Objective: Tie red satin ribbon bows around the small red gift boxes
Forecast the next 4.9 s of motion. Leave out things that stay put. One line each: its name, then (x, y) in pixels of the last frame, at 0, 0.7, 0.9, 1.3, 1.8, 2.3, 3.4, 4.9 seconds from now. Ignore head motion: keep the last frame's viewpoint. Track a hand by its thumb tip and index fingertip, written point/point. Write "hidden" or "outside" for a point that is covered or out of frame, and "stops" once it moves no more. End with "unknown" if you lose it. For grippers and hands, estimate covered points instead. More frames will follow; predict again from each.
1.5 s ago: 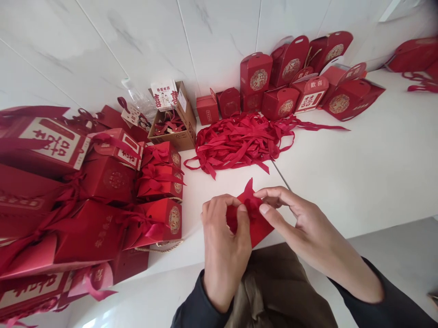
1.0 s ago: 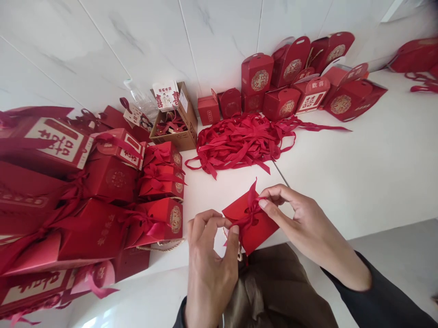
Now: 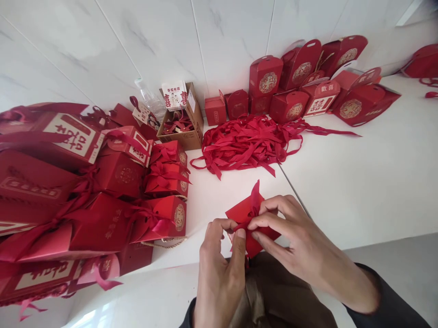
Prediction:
small red gift box: (252, 224) (256, 230) (258, 231) (262, 229) stops
red satin ribbon: (252, 217) (260, 220) (259, 222) (260, 223) (261, 221) (260, 225) (267, 227) (263, 215)
left hand: (240, 227)/(240, 234) (231, 223)/(235, 229) (232, 224)/(236, 230) (244, 230)/(243, 225) (239, 226)/(245, 228) (238, 229)/(245, 230) (248, 234)/(261, 235) (256, 219)/(263, 216)
right hand: (259, 229)/(254, 230) (279, 223)/(275, 231) (282, 217)/(276, 229) (258, 195)/(258, 200) (273, 184)/(273, 183) (270, 218)/(272, 223) (266, 202)/(267, 210) (276, 213)/(267, 205)

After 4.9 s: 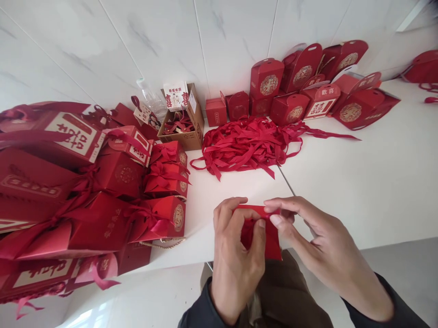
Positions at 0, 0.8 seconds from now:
left hand: (254, 221)/(261, 218) (246, 220)/(253, 223)

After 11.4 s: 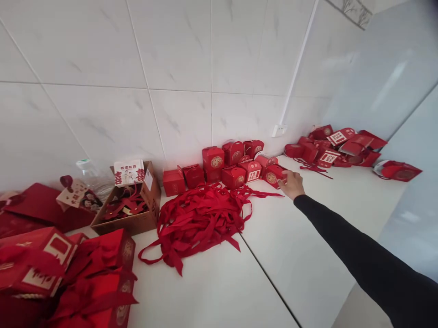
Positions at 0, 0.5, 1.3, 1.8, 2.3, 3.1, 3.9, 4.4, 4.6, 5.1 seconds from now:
red gift box with gold emblem and cord handle: (275, 175) (265, 204) outside outside outside outside outside outside outside outside
red satin ribbon: hidden hidden hidden (232, 234) (250, 319) outside outside outside outside outside

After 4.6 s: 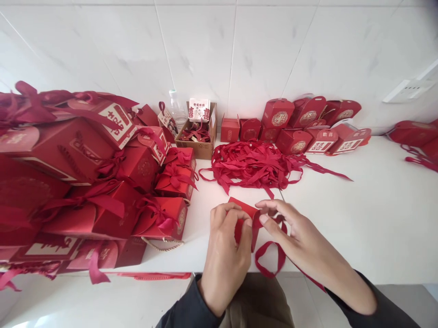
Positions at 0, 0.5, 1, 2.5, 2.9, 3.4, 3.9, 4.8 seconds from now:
red gift box with gold emblem and cord handle: (243, 221) (239, 227) (245, 233) (248, 235) (251, 233) (251, 233) (250, 230) (254, 232)
red satin ribbon: (272, 251) (270, 255) (261, 263) (224, 214) (219, 209) (269, 231) (272, 223) (267, 223)
left hand: (245, 219)/(252, 225) (228, 223)/(231, 206) (231, 222)/(230, 212) (214, 200)/(214, 210) (194, 198)/(177, 182) (236, 215)/(236, 215) (222, 215)/(218, 219) (245, 225)/(242, 233)
right hand: (260, 214)/(255, 207) (243, 212)/(244, 222) (235, 216)/(236, 226) (244, 230)/(242, 207) (281, 219)/(275, 213) (285, 233)/(283, 235) (300, 218)/(301, 208) (273, 211)/(273, 221)

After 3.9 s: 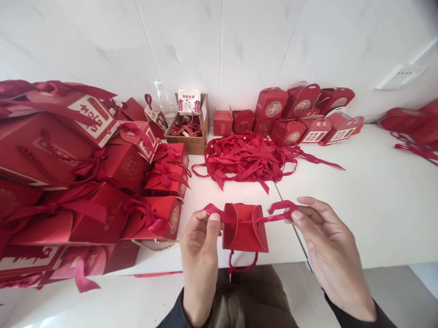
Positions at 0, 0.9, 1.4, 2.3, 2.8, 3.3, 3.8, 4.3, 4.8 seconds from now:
red gift box with gold emblem and cord handle: (244, 227) (249, 228) (249, 230) (254, 231) (261, 238) (265, 246) (263, 242) (252, 230) (249, 232)
red satin ribbon: (267, 218) (261, 218) (267, 215) (277, 220) (243, 195) (260, 168) (268, 165) (264, 174) (245, 192)
left hand: (215, 213)/(211, 216) (240, 221)/(236, 230) (235, 220)/(232, 225) (241, 221)/(240, 219) (245, 161)/(249, 169) (249, 134)/(251, 150) (247, 163)/(261, 161) (246, 202)/(254, 214) (251, 194)/(253, 218)
right hand: (295, 211)/(296, 201) (268, 206)/(268, 215) (277, 212)/(278, 214) (301, 202)/(293, 201) (276, 170)/(266, 170) (273, 168)/(260, 170) (262, 181)/(246, 182) (272, 154)/(268, 164) (252, 188)/(242, 190)

